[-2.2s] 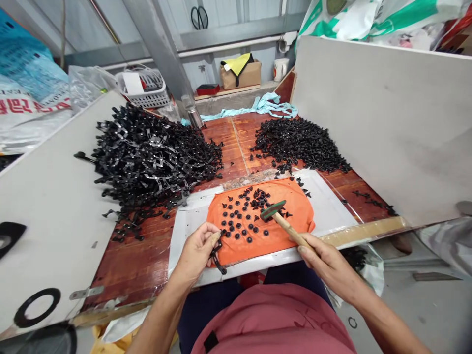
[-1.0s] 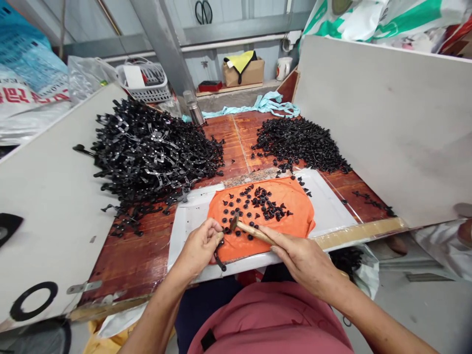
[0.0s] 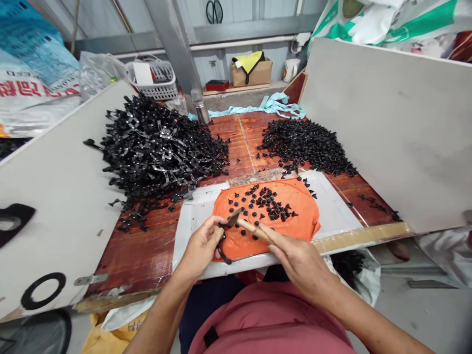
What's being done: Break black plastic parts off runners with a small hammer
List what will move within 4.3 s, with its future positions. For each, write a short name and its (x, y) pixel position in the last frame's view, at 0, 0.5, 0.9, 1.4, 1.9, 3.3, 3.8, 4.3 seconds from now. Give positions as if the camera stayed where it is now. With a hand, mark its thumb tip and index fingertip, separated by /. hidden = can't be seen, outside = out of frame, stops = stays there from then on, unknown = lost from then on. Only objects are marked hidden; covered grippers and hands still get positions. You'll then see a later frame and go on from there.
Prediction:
small green-headed hammer with wooden handle: (254, 230) (282, 227) (276, 226) (278, 229) (275, 231) (271, 210) hidden hidden
black plastic runner strip: (221, 247) (211, 215) (212, 233) (213, 218) (213, 219) (218, 220) (222, 214) (236, 227)
left hand: (227, 229)/(225, 225) (222, 216)/(218, 214) (218, 237)/(222, 234) (222, 219)/(222, 220) (221, 220)/(222, 222) (222, 222)/(225, 220) (225, 216)/(226, 211) (229, 229)/(233, 228)
right hand: (275, 246)/(260, 223) (297, 246)/(285, 224) (291, 245)/(280, 223) (295, 247)/(282, 227) (291, 247)/(276, 226) (287, 227)/(274, 206) unknown

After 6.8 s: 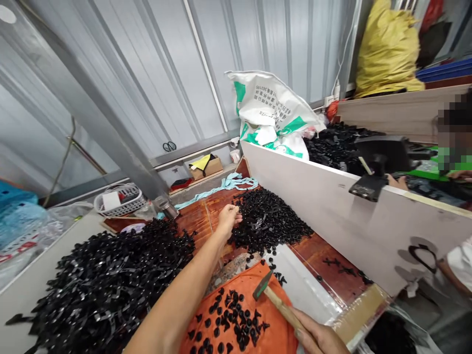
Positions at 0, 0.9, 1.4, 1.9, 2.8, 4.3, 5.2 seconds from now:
small green-headed hammer with wooden handle: (283, 309) (286, 307) (227, 347) outside (271, 337) outside (278, 324)
left hand: (240, 205)/(238, 210) (204, 335)/(205, 347) outside outside outside outside outside
right hand: (294, 327)/(279, 304) (292, 333)/(284, 320) outside outside outside/(274, 353) outside (290, 352)/(281, 319)

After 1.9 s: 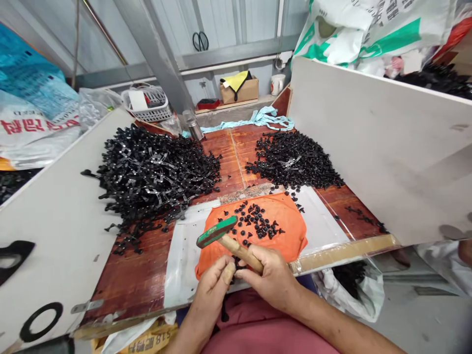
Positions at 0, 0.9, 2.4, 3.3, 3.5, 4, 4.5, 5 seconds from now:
small green-headed hammer with wooden handle: (240, 252) (285, 238) (243, 245) (294, 233) (295, 233) (291, 232) (273, 233) (244, 240)
black plastic runner strip: (230, 278) (219, 251) (220, 250) (211, 250) (213, 252) (217, 253) (218, 253) (220, 254)
left hand: (234, 263)/(237, 273) (218, 245)/(213, 260) (218, 244)/(216, 260) (209, 241)/(216, 232) (211, 244)/(217, 235) stops
right hand: (238, 272)/(242, 272) (291, 253)/(284, 246) (268, 259)/(251, 241) (302, 249)/(296, 231) (301, 247)/(297, 231) (300, 248)/(295, 231) (287, 250)/(277, 229) (264, 255)/(249, 236)

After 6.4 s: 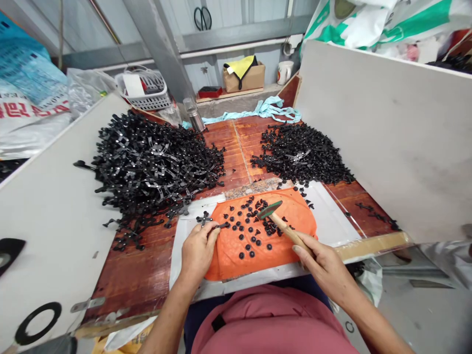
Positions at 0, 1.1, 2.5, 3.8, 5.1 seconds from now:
small green-headed hammer with wooden handle: (288, 230) (247, 228) (269, 227) (275, 229) (268, 229)
black plastic runner strip: (214, 224) (212, 228) (199, 219) (213, 217) (213, 215)
left hand: (215, 229)/(219, 226) (216, 231)/(219, 228) (204, 222)/(207, 210) (214, 216)/(217, 224) (216, 216)/(217, 225)
right hand: (296, 246)/(285, 230) (263, 240)/(249, 222) (276, 246)/(268, 240) (282, 246)/(273, 238) (281, 244)/(268, 228)

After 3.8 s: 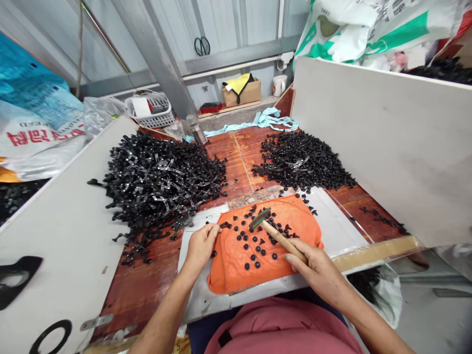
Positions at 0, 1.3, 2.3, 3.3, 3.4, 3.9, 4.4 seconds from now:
small green-headed hammer with wooden handle: (279, 237) (271, 238) (272, 238) (268, 233) (271, 234) (276, 237) (272, 238)
left hand: (218, 227)/(221, 234) (220, 226)/(221, 236) (220, 227)/(221, 236) (222, 228)/(222, 239) (224, 229)/(225, 239) stops
right hand: (287, 255)/(278, 247) (286, 252)/(272, 237) (285, 253)/(272, 237) (281, 247)/(268, 233) (284, 247)/(271, 233) (289, 251)/(276, 235) (287, 251)/(273, 235)

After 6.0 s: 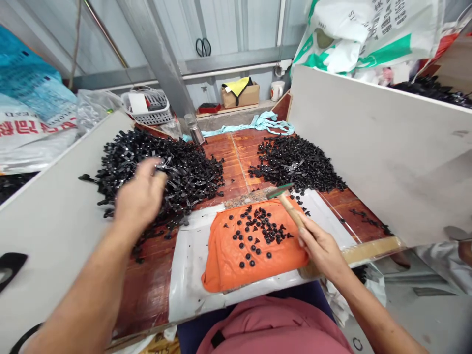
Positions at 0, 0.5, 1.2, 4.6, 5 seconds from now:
small green-headed hammer with wooden handle: (293, 212) (299, 225) (304, 226) hidden (309, 230)
left hand: (163, 180)/(155, 170) (228, 226)/(231, 228) (226, 251)/(233, 252) unknown
right hand: (299, 229)/(293, 211) (307, 238)/(300, 225) (308, 239)/(296, 227) (432, 301)/(431, 296) (312, 241)/(308, 242)

